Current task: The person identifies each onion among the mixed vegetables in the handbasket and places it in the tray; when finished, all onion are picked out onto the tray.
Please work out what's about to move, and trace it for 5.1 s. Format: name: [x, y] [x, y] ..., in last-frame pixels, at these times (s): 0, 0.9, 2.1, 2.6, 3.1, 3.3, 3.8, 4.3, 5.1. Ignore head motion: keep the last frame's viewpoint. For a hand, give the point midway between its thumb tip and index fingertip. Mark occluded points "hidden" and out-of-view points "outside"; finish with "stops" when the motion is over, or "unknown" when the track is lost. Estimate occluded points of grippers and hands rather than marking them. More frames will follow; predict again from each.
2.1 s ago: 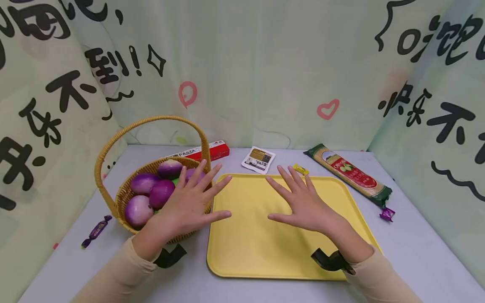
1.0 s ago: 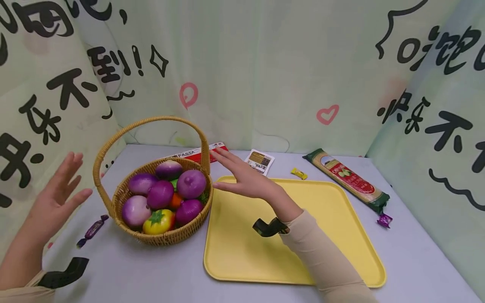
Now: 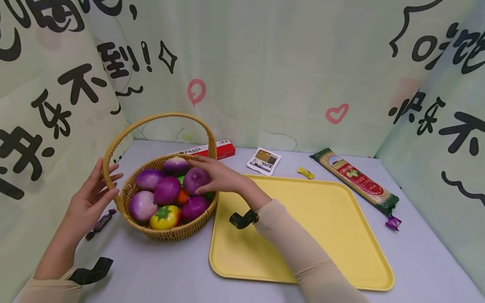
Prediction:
light purple onion: [197, 181] [196, 182] [258, 161] [255, 170] [245, 179] [244, 183] [243, 187] stops
right hand: [199, 175] [200, 182] [258, 161] [256, 168] [247, 177] [246, 181] [245, 183] [248, 180] [250, 176]

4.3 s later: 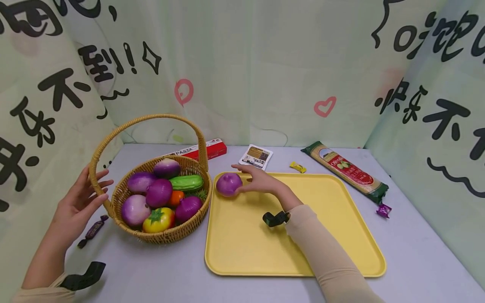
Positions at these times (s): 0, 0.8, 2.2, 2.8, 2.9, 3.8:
right hand: [240, 178] [243, 174] [214, 174] [197, 175] [192, 176] [166, 183]

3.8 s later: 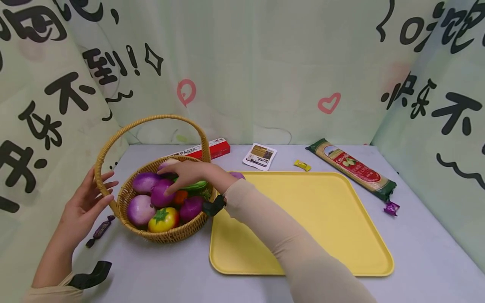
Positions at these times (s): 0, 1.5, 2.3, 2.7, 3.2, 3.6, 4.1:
dark purple onion: [162, 194] [161, 194] [167, 186] [172, 183] [178, 183] [185, 179] [196, 173]
right hand: [170, 184] [166, 194] [171, 187] [175, 185] [183, 185] [189, 180] [198, 174]

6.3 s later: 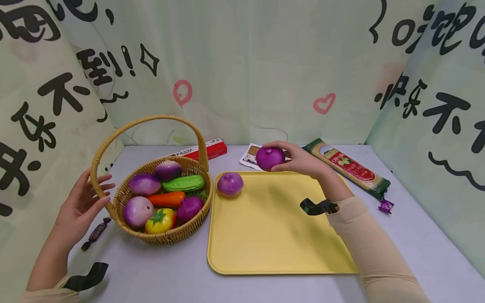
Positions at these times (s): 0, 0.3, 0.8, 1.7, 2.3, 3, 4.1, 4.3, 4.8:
dark purple onion: [271, 158] [272, 160] [273, 166] [271, 181] stops
right hand: [272, 159] [275, 160] [276, 166] [276, 179] [276, 180] [276, 179] [280, 174] [281, 173] [286, 166]

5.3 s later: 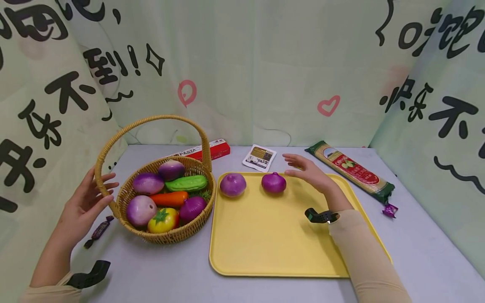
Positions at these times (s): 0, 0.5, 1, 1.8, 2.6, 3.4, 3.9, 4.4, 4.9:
right hand: [290, 163] [279, 157] [256, 154] [225, 153] [195, 167] [185, 164] [180, 159] [178, 162] [175, 166]

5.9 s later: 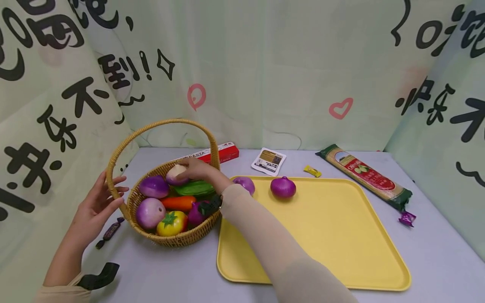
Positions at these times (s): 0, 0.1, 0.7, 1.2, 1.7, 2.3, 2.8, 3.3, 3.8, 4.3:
purple and white onion: [178, 175] [179, 175] [180, 170] [182, 165] [186, 167] [191, 172] [200, 173] [218, 171] [240, 167] [253, 168]
right hand: [184, 170] [184, 171] [184, 169] [187, 164] [190, 166] [196, 172] [206, 172] [223, 171] [246, 168] [258, 167]

